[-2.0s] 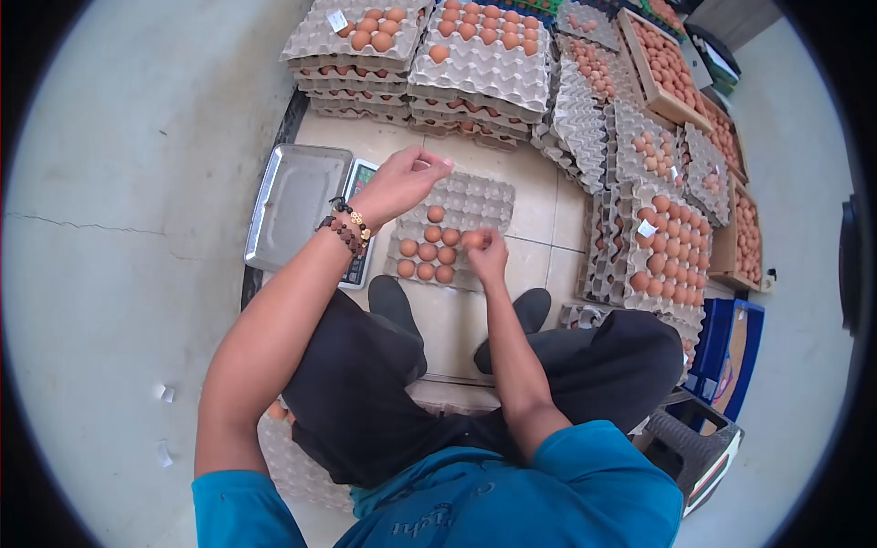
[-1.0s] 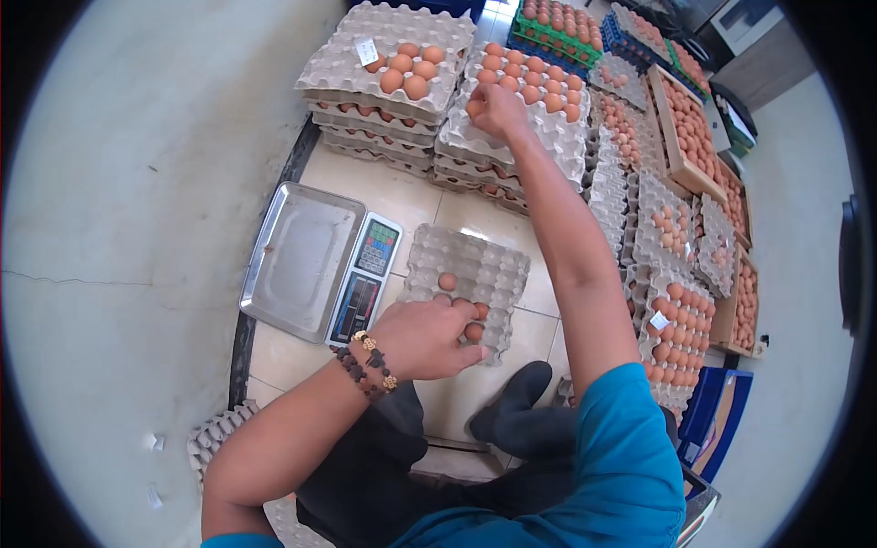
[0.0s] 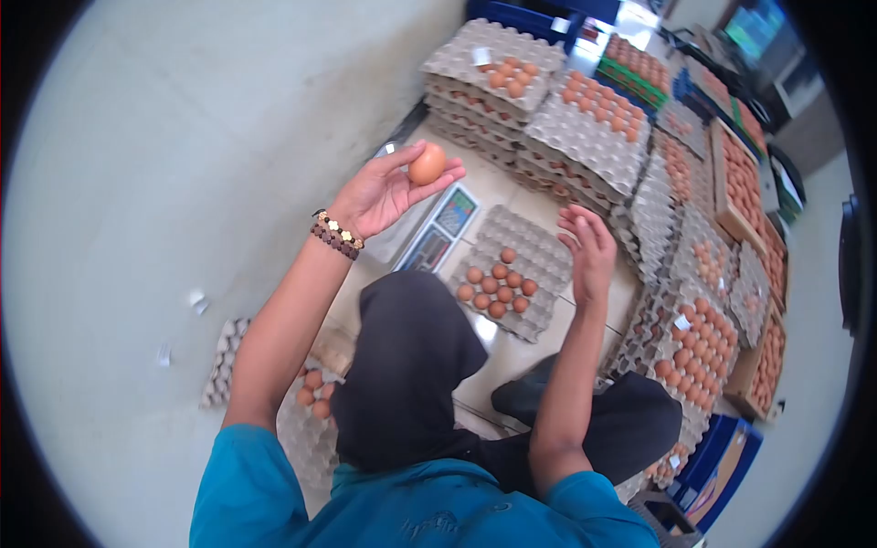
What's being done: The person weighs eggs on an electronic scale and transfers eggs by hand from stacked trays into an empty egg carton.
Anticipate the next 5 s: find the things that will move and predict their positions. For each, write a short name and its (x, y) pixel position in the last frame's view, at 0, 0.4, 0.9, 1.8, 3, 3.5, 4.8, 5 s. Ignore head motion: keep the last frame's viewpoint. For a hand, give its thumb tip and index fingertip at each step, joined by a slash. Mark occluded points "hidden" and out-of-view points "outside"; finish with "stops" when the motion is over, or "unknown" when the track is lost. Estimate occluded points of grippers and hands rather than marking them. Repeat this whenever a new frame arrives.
brown egg: (426, 164) (363, 222) (382, 225) stops
brown egg: (617, 125) (617, 125) (617, 125) (616, 123) (538, 273) stops
brown egg: (632, 134) (632, 134) (632, 134) (632, 134) (632, 134) (632, 134) (628, 113) (607, 173)
brown egg: (602, 115) (602, 115) (602, 115) (602, 115) (602, 115) (602, 115) (616, 111) (603, 143)
left hand: (416, 141)/(438, 150) (369, 221)/(367, 212) (388, 230)/(384, 212) (389, 233)/(379, 205) (344, 177)/(338, 154) (514, 314)/(534, 279) (498, 300)/(517, 275) (422, 223)/(434, 223)
right hand: (579, 219)/(572, 207) (547, 270)/(544, 266) (538, 310)/(536, 308) (616, 129)/(616, 114) (541, 279)/(542, 269) (631, 133)/(642, 135) (609, 111)/(615, 118) (613, 146)/(599, 144)

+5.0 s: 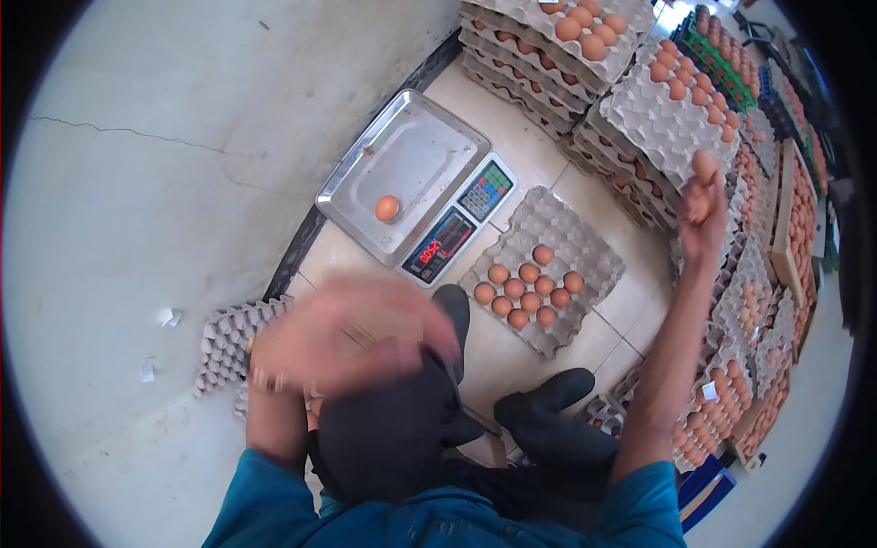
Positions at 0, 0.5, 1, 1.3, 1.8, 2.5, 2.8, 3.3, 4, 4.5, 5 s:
brown egg: (388, 208) (388, 206) (282, 264) (247, 374) (263, 362) stops
brown egg: (697, 207) (497, 282) (392, 226) (369, 240) (392, 263) (330, 327) (367, 306) (365, 219) (364, 215) (364, 215) (357, 211)
brown egg: (704, 166) (483, 239) (400, 214) (391, 220) (397, 217) (397, 217) (397, 217) (397, 217) (438, 230) (558, 271) (558, 268)
left hand: (417, 358)/(441, 338) (396, 219)/(391, 191) (271, 277)/(277, 237) (251, 386)/(236, 362) (268, 373)/(251, 360) (384, 324)/(378, 277) (394, 306)/(386, 280) (374, 222)/(373, 203) (436, 250)/(449, 222) (454, 308)/(460, 288) (350, 231)/(346, 213)
right hand: (718, 176)/(697, 163) (493, 248)/(483, 229) (396, 223)/(405, 202) (391, 232)/(393, 209) (407, 229)/(416, 232) (364, 308)/(374, 284) (454, 295)/(455, 297) (494, 300)/(493, 296) (470, 284)/(479, 265) (551, 275)/(565, 271) (563, 283)/(567, 275)

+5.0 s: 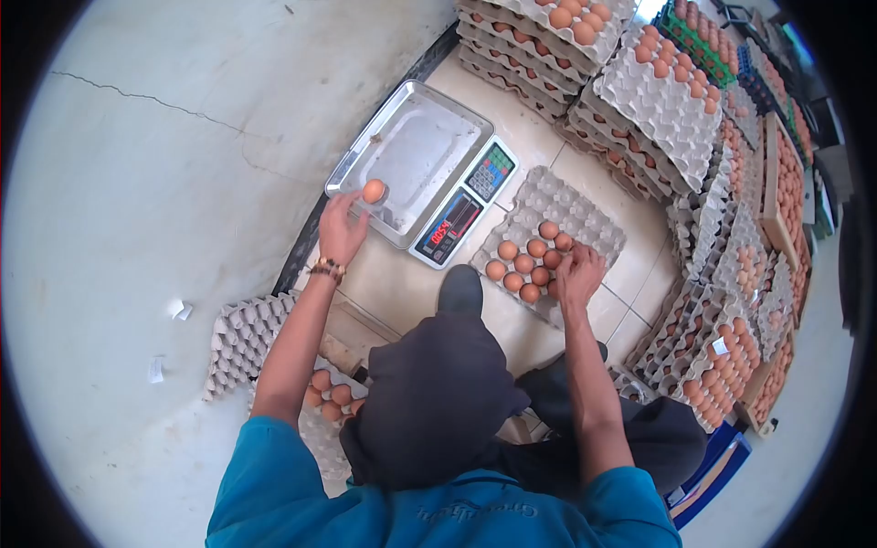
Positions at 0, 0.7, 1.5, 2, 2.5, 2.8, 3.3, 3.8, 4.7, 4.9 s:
brown egg: (373, 190) (403, 216) (520, 229) stops
brown egg: (660, 67) (660, 67) (660, 67) (660, 67) (668, 59) (663, 58) (672, 77) (496, 263) (523, 259) (467, 277)
brown egg: (644, 53) (644, 53) (644, 53) (644, 53) (644, 53) (644, 53) (644, 61) (425, 213) (407, 200) (407, 200)
left hand: (366, 212)/(361, 195) (399, 221)/(405, 197) (461, 287)/(456, 260) (477, 278)/(478, 254) (498, 251)/(498, 230) (504, 256)/(504, 236) (519, 234)/(519, 202) (439, 228)/(430, 199) (419, 227)/(419, 209) (458, 279)/(459, 265)
right hand: (571, 252)/(575, 244) (500, 250)/(499, 235) (520, 239)/(524, 229) (668, 84)/(673, 73) (669, 61)/(671, 62) (646, 51)/(648, 52) (648, 63)/(647, 68) (489, 233)/(483, 247) (516, 262)/(528, 249) (457, 287)/(469, 272)

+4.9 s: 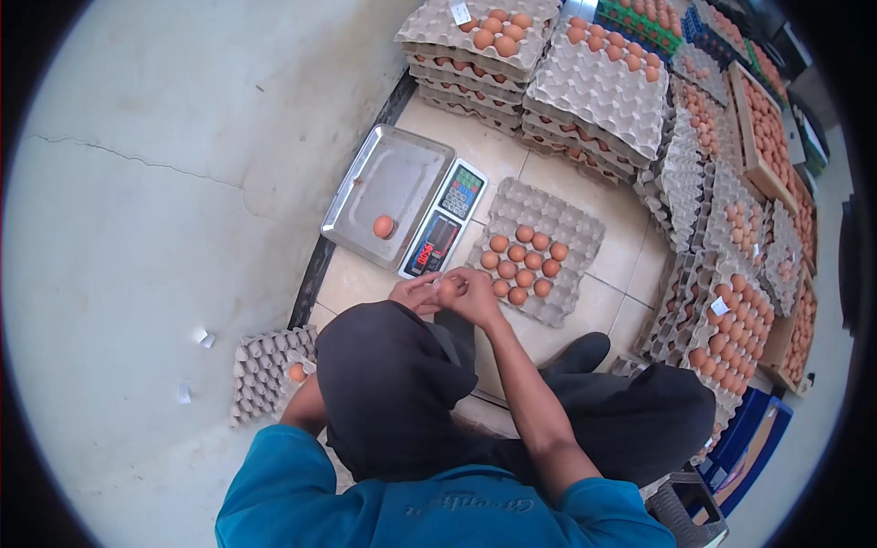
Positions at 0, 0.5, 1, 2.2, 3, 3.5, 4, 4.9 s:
brown egg: (448, 286) (392, 217) hidden (372, 171) stops
brown egg: (384, 226) (394, 214) (403, 204) (535, 304) stops
brown egg: (654, 60) (654, 60) (654, 60) hidden (653, 58) (658, 66) (629, 97) (528, 198)
brown egg: (634, 49) (634, 49) (634, 49) (634, 49) (634, 49) (634, 49) (636, 49) (499, 193)
left hand: (437, 288)/(440, 277) (405, 226)/(393, 209) (415, 213)/(401, 191) (461, 296)/(466, 269) (462, 278)/(466, 258) (469, 277)/(472, 258) (467, 277)/(470, 259) (489, 240)/(478, 199)
right hand: (438, 296)/(447, 281) (479, 273)/(487, 262) (503, 276)/(505, 268) (530, 310)/(543, 301) (647, 58)/(650, 46) (649, 56)/(656, 55) (640, 44)/(646, 44) (505, 183)/(506, 199)

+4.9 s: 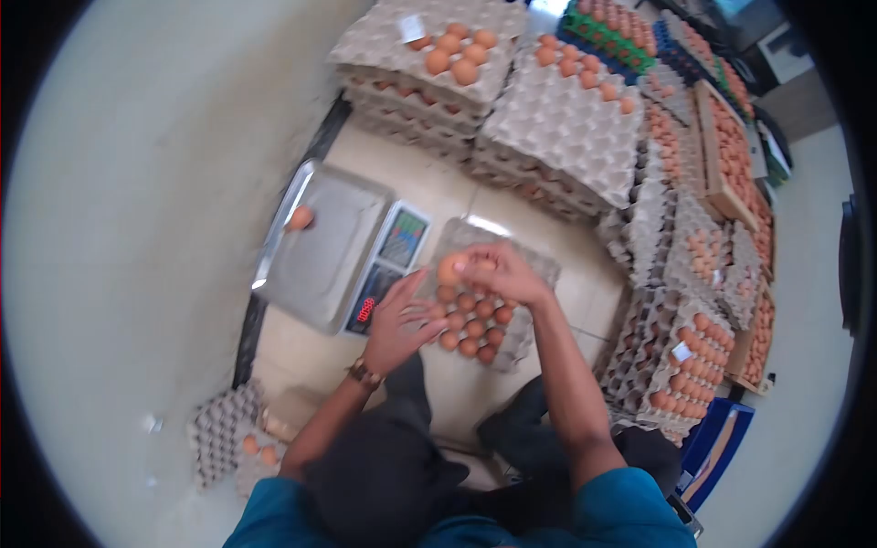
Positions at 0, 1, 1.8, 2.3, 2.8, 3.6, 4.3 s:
brown egg: (300, 218) (300, 218) (332, 220) (460, 347) (507, 363) stops
brown egg: (484, 264) (439, 366) hidden hidden hidden (322, 256) (306, 241)
brown egg: (451, 269) (310, 288) stops
left hand: (440, 320)/(425, 272) (319, 290)/(307, 272) (337, 227)/(337, 207) (449, 373)/(464, 342) (419, 374)/(427, 346) (333, 274)/(322, 249) (324, 294)/(309, 274)
right hand: (459, 260)/(459, 271) (444, 357)/(434, 350) (443, 340)/(444, 336) (457, 355)/(470, 347) (501, 363)/(512, 361) (426, 338)/(424, 335) (433, 348)/(432, 342)

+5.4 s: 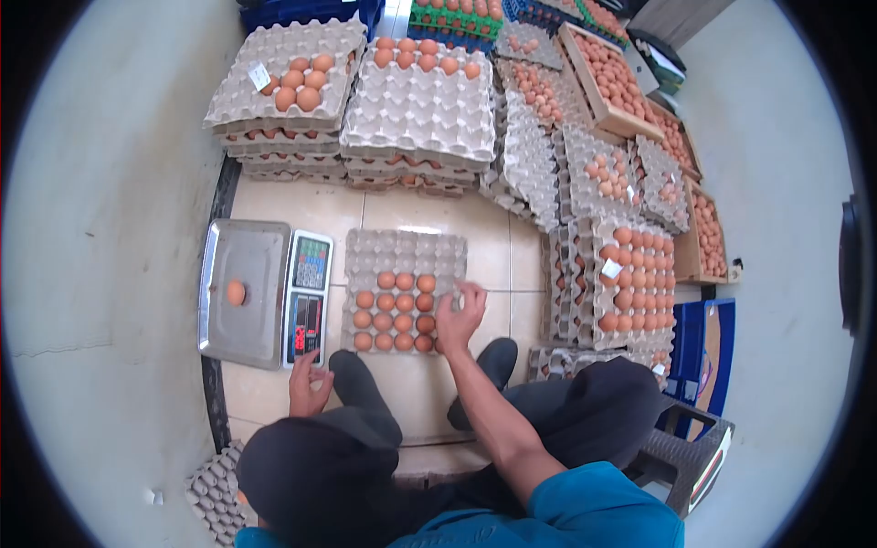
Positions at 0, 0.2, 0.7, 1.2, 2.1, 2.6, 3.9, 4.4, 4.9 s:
brown egg: (415, 325) (444, 323) stops
brown egg: (471, 70) (471, 70) (471, 67) (445, 104) (305, 358) (231, 512) (222, 535) (249, 347) (459, 291)
brown egg: (449, 64) (449, 64) (449, 64) (447, 63) (269, 398) (219, 512) hidden hidden hidden
left hand: (330, 374)/(318, 351) (328, 378)/(318, 355) (325, 380)/(315, 360) (327, 378)/(317, 359) (240, 381)/(273, 328) (205, 500)/(215, 470) (196, 535)/(209, 517) (175, 306)/(247, 246) (224, 294)/(215, 279)
right hand: (452, 295)/(459, 282) (464, 140)/(474, 123) (466, 75)/(469, 62) (447, 76)/(453, 60) (266, 388)/(271, 361) (251, 525)/(200, 484) (393, 390)/(376, 355) (251, 369)/(235, 321) (458, 284)/(462, 278)

